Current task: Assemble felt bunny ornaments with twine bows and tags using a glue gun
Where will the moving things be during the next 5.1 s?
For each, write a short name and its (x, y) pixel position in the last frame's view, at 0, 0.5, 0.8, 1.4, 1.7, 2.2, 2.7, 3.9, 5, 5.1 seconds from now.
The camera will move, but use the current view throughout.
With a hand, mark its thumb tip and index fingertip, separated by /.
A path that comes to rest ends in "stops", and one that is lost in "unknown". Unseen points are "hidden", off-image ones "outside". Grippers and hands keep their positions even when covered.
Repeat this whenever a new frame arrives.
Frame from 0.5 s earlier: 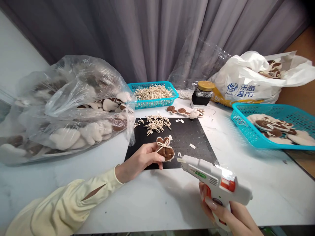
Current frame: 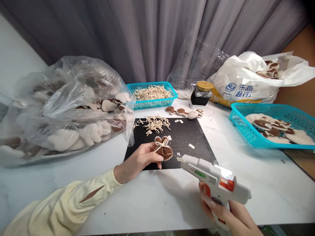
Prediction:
white hot glue gun: hidden (215, 179) (226, 172) (193, 186) (194, 188) (196, 190) (220, 153) (224, 152) stops
brown felt bunny with twine bow: (163, 149) (163, 151) (161, 147) (167, 153) (165, 149) (166, 150) (166, 150) (170, 158) (171, 163) (171, 163)
left hand: (164, 158)/(171, 151) (162, 162)/(170, 155) (160, 154)/(167, 149) (166, 160)/(176, 151) (167, 157)/(176, 148) (169, 158)/(175, 154) (168, 158)/(173, 157) (173, 169)/(179, 172) (173, 174)/(179, 173) (173, 175)/(179, 174)

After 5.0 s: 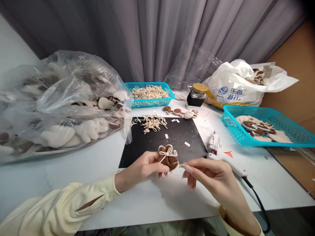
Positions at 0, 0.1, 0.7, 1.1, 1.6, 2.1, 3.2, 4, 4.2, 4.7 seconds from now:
small white tag: (181, 166) (181, 166) (182, 167) (178, 168) (178, 168) (178, 169) (177, 169) (178, 167) (178, 167) (175, 164)
left hand: (170, 169)/(175, 168) (171, 169)/(176, 169) (171, 170)/(174, 170) (172, 173)/(176, 171) (171, 173)/(177, 170) (176, 178)/(182, 171) (177, 170)/(182, 169) (176, 167)/(178, 174) (177, 168)/(179, 173) (175, 164)/(175, 171)
right hand: (187, 169)/(184, 174) (186, 170)/(184, 175) (186, 169)/(187, 169) (182, 169)/(188, 168) (182, 167)/(188, 167) (182, 168)/(185, 158) (183, 167)/(184, 155) (186, 165)/(186, 155) (185, 164)/(184, 157) (189, 157)/(191, 147)

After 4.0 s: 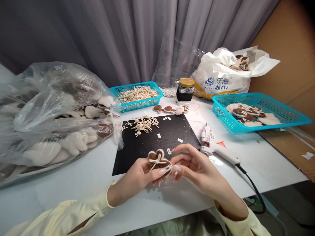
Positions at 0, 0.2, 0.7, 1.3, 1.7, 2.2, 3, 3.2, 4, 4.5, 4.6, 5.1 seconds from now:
brown felt bunny with twine bow: (159, 163) (161, 162) (158, 160) (159, 162) (160, 131) (240, 105) hidden hidden hidden hidden hidden hidden
small white tag: (168, 168) (169, 168) (166, 165) (166, 166) (167, 133) hidden hidden hidden hidden hidden hidden hidden
brown felt bunny with bow and tag: (179, 111) (179, 111) (179, 111) (179, 111) (179, 111) (179, 111) (179, 111) (179, 111) (174, 109) (159, 139) (158, 135) (171, 144)
left hand: (167, 169)/(171, 174) (168, 170)/(172, 173) (166, 165)/(168, 172) (166, 167)/(168, 172) (170, 134)/(165, 144) (244, 98)/(234, 106) (136, 116)/(137, 122) (158, 111)/(154, 116) (176, 109)/(174, 110) (162, 142)/(161, 137) (162, 139)/(162, 135) (171, 149)/(174, 145)
right hand: (175, 166)/(175, 155) (174, 165)/(173, 157) (178, 157)/(181, 145) (178, 171)/(177, 180) (227, 132)/(227, 150) (203, 142)/(196, 151) (189, 153)/(190, 158) (188, 150)/(192, 162) (198, 149)/(188, 152) (231, 140)/(225, 140) (227, 141)/(225, 145) (186, 156)/(189, 166)

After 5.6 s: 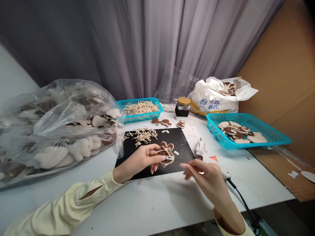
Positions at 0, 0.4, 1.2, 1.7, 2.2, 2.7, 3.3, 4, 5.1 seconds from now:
brown felt bunny with bow and tag: (166, 154) (173, 169) hidden hidden hidden hidden hidden hidden hidden
brown and white felt bunny with bow: (181, 124) (181, 124) (178, 123) (198, 123) hidden hidden hidden hidden hidden
plain brown felt bunny: (156, 121) (156, 121) (156, 121) (156, 121) (156, 121) (158, 122) (153, 160) (161, 187) (163, 168)
plain brown felt bunny: (166, 122) (166, 122) (166, 122) (166, 122) (166, 122) (163, 121) (163, 130) (163, 145) (163, 145)
left hand: (167, 157)/(168, 155) (172, 177)/(176, 168) (163, 169)/(153, 183) (161, 166)/(152, 179) (161, 167)/(153, 180) (161, 168)/(154, 182) (152, 151)/(158, 159) (158, 180)/(169, 174) (164, 169)/(165, 169)
right hand: (185, 164)/(183, 171) (188, 164)/(184, 166) (175, 126)/(177, 125) (203, 121)/(200, 119) (184, 123)/(187, 120) (159, 129)/(158, 125) (162, 162)/(162, 161) (166, 185)/(160, 176) (169, 171)/(172, 174)

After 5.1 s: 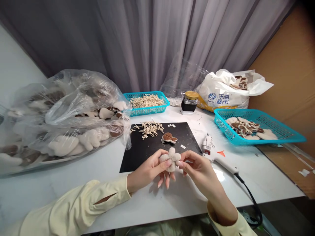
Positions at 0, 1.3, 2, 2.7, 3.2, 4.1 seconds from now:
plain brown felt bunny: (171, 159) (174, 166) (174, 162) (173, 167) stops
left hand: (173, 160)/(173, 160) (173, 164)/(176, 172) (175, 162)/(175, 169) (174, 164)/(171, 172) (174, 163)/(174, 169) (175, 165)/(174, 172)

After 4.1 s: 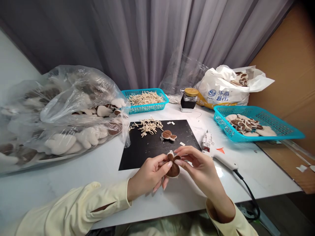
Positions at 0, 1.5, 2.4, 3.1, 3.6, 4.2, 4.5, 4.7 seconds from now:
white hot glue gun: (210, 148) (206, 172) (205, 170) (207, 172) (207, 174) (220, 180) (216, 156) (215, 145)
plain brown felt bunny: (172, 165) (169, 158) (170, 158) (170, 159) (170, 159) (166, 154) stops
left hand: (174, 163)/(173, 170) (172, 157)/(172, 158) (173, 158)/(175, 158) (175, 162)/(174, 158) (174, 161)/(173, 157) (167, 159)/(167, 156) (167, 158)/(167, 151) (166, 159)/(167, 153)
right hand: (181, 158)/(181, 157) (207, 185)/(201, 192) (205, 184)/(201, 192) (204, 185)/(214, 204) (206, 189)/(202, 193) (222, 190)/(217, 190) unknown

